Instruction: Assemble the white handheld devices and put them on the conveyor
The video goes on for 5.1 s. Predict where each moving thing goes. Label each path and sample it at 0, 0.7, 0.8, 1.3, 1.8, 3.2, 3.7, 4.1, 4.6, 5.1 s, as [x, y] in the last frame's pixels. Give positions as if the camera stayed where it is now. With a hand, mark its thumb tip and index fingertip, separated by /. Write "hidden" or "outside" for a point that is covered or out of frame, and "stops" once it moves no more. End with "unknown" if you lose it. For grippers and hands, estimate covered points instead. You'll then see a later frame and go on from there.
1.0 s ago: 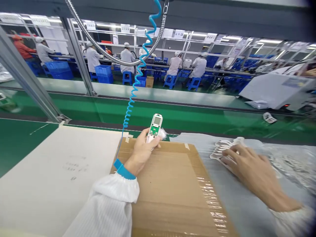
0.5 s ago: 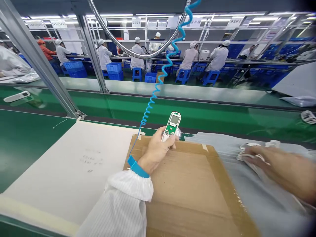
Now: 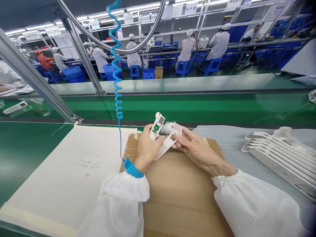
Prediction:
white handheld device body: [157, 127] [213, 127] [212, 127] [223, 144] [210, 132] [137, 119] [138, 102] [104, 105] stops
white plastic front cover: [167, 144] [215, 133] [216, 131] [229, 147] [214, 134] [137, 117] [138, 102] [104, 105] stops
left hand: [166, 136]/[158, 128] [175, 140]/[175, 130] [176, 139]/[175, 130] [205, 164]/[192, 151] [187, 143]/[180, 129] [133, 124]/[130, 118] [137, 111]/[134, 109] [159, 135]/[159, 130] [155, 132]/[155, 128] [156, 132]/[156, 128]
right hand: [176, 132]/[171, 128] [192, 131]/[184, 129] [190, 132]/[183, 128] [207, 125]/[203, 137] [182, 132]/[177, 135] [187, 129]/[182, 128] [186, 130]/[183, 128] [183, 142]/[184, 129] stops

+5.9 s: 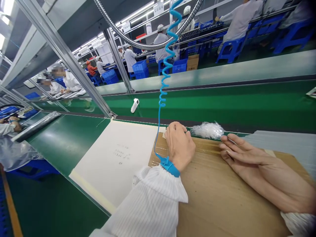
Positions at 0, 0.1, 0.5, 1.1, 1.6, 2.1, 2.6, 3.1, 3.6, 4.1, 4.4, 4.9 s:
white handheld device body: [312, 93] [312, 93] [312, 93] [312, 93] [312, 93] [312, 93] [240, 89] [221, 100] [223, 137] [190, 120] [189, 116] [194, 121]
left hand: [186, 134]/[187, 133] [185, 134]/[187, 133] [185, 134]/[190, 132] [182, 135]/[190, 132] [185, 134]/[192, 131] [190, 125]/[191, 126] [185, 135]/[194, 120] [195, 129]/[193, 116] [217, 145]/[223, 136] [190, 125]/[190, 125] [195, 121]/[194, 122] [203, 124]/[198, 124]
right hand: [229, 150]/[227, 135] [229, 150]/[227, 135] [227, 151]/[231, 135] [231, 153]/[232, 137] [232, 153]/[233, 138] [230, 151]/[228, 136] [230, 101]/[228, 97] [245, 93]/[241, 93] [248, 129]/[244, 130] [219, 129]/[219, 132] outside outside

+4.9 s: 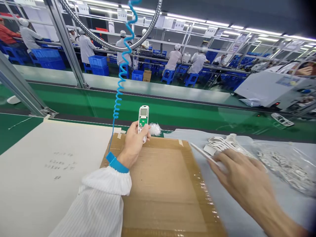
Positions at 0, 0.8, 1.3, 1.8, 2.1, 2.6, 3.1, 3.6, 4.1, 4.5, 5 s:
white handheld device body: [143, 122] [153, 117] [177, 138] [182, 137] [183, 137] [188, 140] [195, 135] [187, 137] [193, 134] [202, 134] [130, 108]
white plastic front cover: [207, 157] [158, 150] [193, 142] [193, 140] [194, 138] [197, 141] [211, 136] [193, 137] [198, 131] [205, 132] [131, 108]
left hand: [150, 124]/[146, 125] [143, 120]/[145, 117] [156, 142]/[158, 135] [172, 146]/[171, 138] [173, 147]/[172, 136] [176, 155]/[170, 142] [173, 147]/[166, 133] [169, 148]/[166, 137] [162, 132]/[160, 149] [167, 135]/[165, 145] [124, 115]/[122, 110]
right hand: [210, 160]/[211, 163] [157, 160]/[157, 150] [167, 142]/[166, 135] [185, 128]/[170, 132] [186, 126]/[172, 131] [189, 128]/[176, 134] [182, 128]/[169, 133] [181, 129]/[170, 136] [181, 129]/[166, 131] [170, 136]/[165, 131] [167, 137]/[165, 133]

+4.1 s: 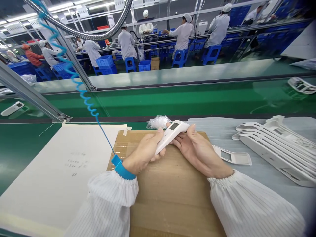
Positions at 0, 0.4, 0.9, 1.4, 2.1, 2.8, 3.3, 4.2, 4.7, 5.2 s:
white handheld device body: hidden hidden [123, 104] [87, 105] stops
white plastic front cover: hidden hidden [124, 103] [88, 105] stops
white plastic front cover: [229, 156] [229, 156] [229, 156] [229, 156] [207, 147] [214, 160] [190, 153] [194, 173] stops
left hand: [166, 125]/[167, 145] [172, 129]/[171, 140] [127, 111]/[125, 107] [135, 115]/[131, 112] [148, 130]/[148, 124] stops
right hand: [190, 120]/[171, 124] [177, 129]/[172, 124] [174, 130]/[173, 126] [174, 131]/[174, 126] [207, 147]/[206, 145] [225, 153]/[209, 164] [192, 150]/[190, 147] [198, 139]/[195, 123] [178, 148]/[178, 131] [177, 149]/[177, 133]

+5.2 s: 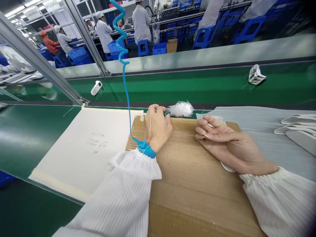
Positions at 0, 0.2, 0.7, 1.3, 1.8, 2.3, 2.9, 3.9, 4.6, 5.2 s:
white plastic front cover: [226, 165] [226, 165] [226, 165] [226, 165] [226, 165] [226, 165] [226, 165] hidden [220, 127] [196, 125]
white handheld device body: [256, 75] [256, 75] [256, 75] [256, 75] [256, 75] [202, 70] [184, 112] [166, 96] [146, 101] [178, 106]
left hand: [167, 116]/[166, 111] [166, 115]/[166, 108] [166, 115]/[164, 105] [167, 114]/[167, 109] [166, 114]/[167, 110] [169, 112]/[170, 107] [188, 117]/[192, 115] [178, 112]/[180, 111] [160, 108]/[160, 107] [198, 117]/[184, 111]
right hand: [207, 136]/[206, 118] [206, 135]/[206, 118] [206, 134]/[209, 118] [210, 132]/[209, 118] [211, 91]/[220, 86] [220, 63]/[223, 63] [204, 101]/[204, 104] [185, 93]/[188, 99] [198, 102]/[202, 99] [204, 103]/[198, 107]

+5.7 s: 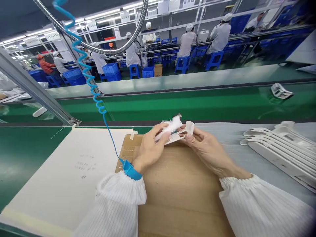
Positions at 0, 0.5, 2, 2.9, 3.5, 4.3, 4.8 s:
white plastic front cover: [179, 135] [184, 138] [177, 141] [138, 111] [116, 105] stops
white handheld device body: [169, 128] [183, 134] [175, 138] [138, 112] [116, 105] stops
left hand: [169, 133]/[170, 126] [182, 142]/[184, 132] [185, 146]/[181, 136] [132, 119]/[132, 115] [144, 121]/[141, 119] [149, 137]/[152, 130] [153, 127]/[156, 131]
right hand: [184, 133]/[178, 127] [197, 122]/[180, 128] [187, 126]/[183, 131] [186, 127]/[177, 129] [180, 134]/[179, 131] [177, 139]/[179, 132] [178, 139]/[179, 132]

